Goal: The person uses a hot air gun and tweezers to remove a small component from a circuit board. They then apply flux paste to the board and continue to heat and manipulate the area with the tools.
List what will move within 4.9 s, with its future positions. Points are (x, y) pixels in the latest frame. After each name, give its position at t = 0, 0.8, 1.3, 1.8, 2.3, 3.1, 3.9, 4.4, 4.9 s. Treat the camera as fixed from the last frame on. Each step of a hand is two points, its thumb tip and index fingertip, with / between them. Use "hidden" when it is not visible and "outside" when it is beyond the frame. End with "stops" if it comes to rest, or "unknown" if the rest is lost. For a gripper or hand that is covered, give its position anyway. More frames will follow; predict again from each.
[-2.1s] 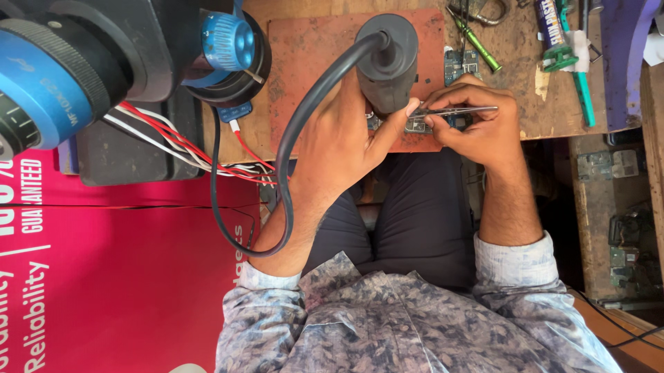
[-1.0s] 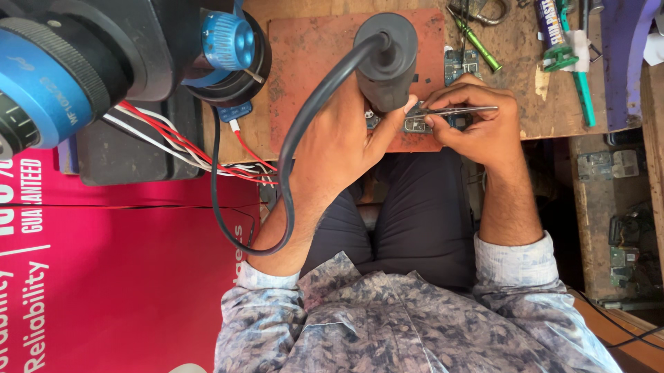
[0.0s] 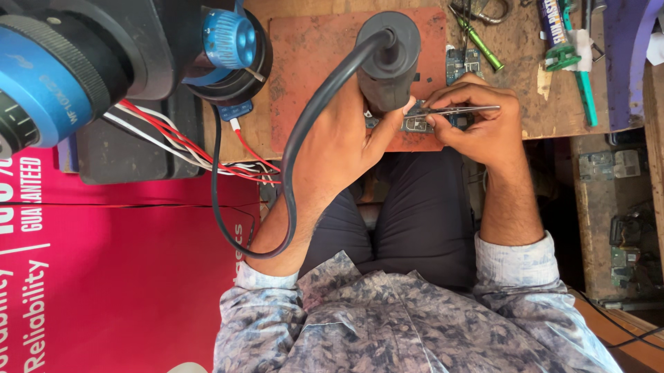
dark gray hot air gun: (387, 62) (386, 62) (381, 58) (380, 56) (377, 57) (377, 60) (375, 63) (373, 59) (383, 64)
left hand: (408, 107)/(378, 67) (409, 107)/(363, 48) (408, 101)/(358, 42) (409, 101)/(369, 50) (409, 103)/(372, 56) (409, 104)/(374, 63) (405, 102)/(370, 68) (408, 105)/(377, 80) (410, 107)/(369, 58)

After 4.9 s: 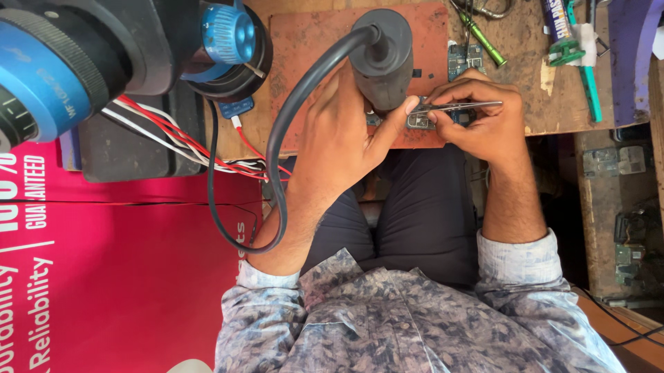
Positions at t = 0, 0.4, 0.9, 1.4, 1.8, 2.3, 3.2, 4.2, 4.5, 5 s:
dark gray hot air gun: (383, 60) (381, 61) (382, 64) (381, 64) (378, 64) (377, 62) (372, 64) (376, 67) (376, 63) (370, 65)
left hand: (411, 104)/(369, 54) (405, 101)/(368, 68) (409, 102)/(375, 72) (407, 102)/(367, 62) (408, 100)/(372, 69) (405, 100)/(371, 74) (403, 102)/(368, 77) (406, 103)/(374, 83) (406, 100)/(374, 74) (402, 102)/(366, 77)

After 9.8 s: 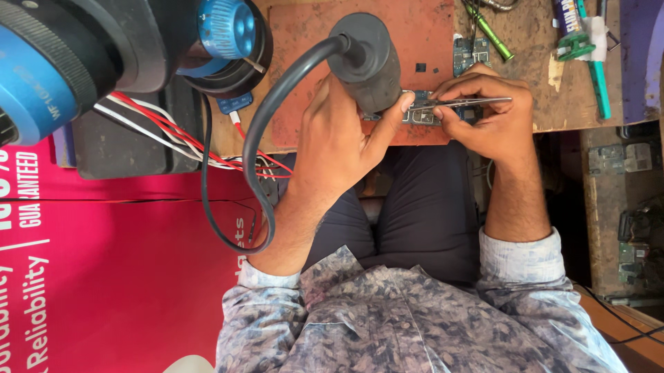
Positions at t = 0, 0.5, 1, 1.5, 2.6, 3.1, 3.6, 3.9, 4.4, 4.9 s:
dark gray hot air gun: (365, 63) (361, 67) (364, 63) (366, 61) (371, 65) (367, 63) (370, 67) (366, 64) (383, 55) (386, 58)

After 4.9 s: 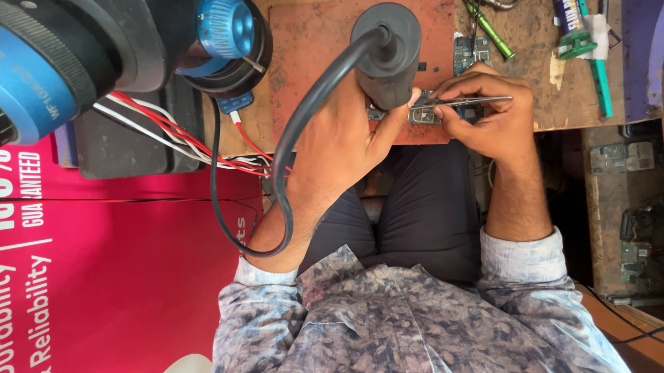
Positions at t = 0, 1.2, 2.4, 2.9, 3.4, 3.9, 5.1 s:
dark gray hot air gun: (387, 56) (373, 54) stops

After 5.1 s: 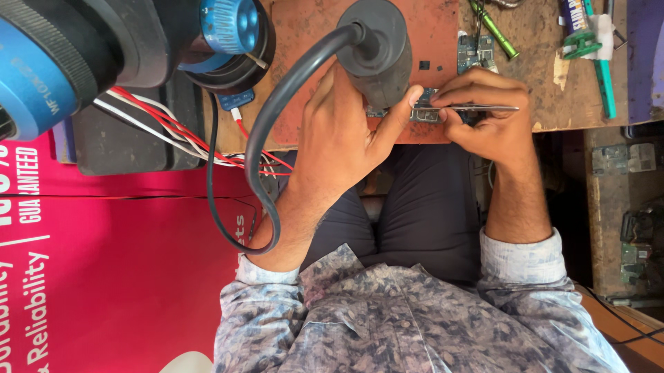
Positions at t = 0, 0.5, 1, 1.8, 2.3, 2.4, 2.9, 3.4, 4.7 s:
dark gray hot air gun: (376, 53) (385, 57) (387, 61) (385, 61) (381, 64) (381, 63) (373, 59) (370, 56) (372, 62)
left hand: (414, 96)/(377, 67) (415, 98)/(378, 75) (417, 99)/(381, 76) (418, 98)/(382, 77) (418, 99)/(382, 78) (413, 99)/(377, 80) (411, 97)/(374, 69) (413, 98)/(377, 65) (413, 98)/(376, 71)

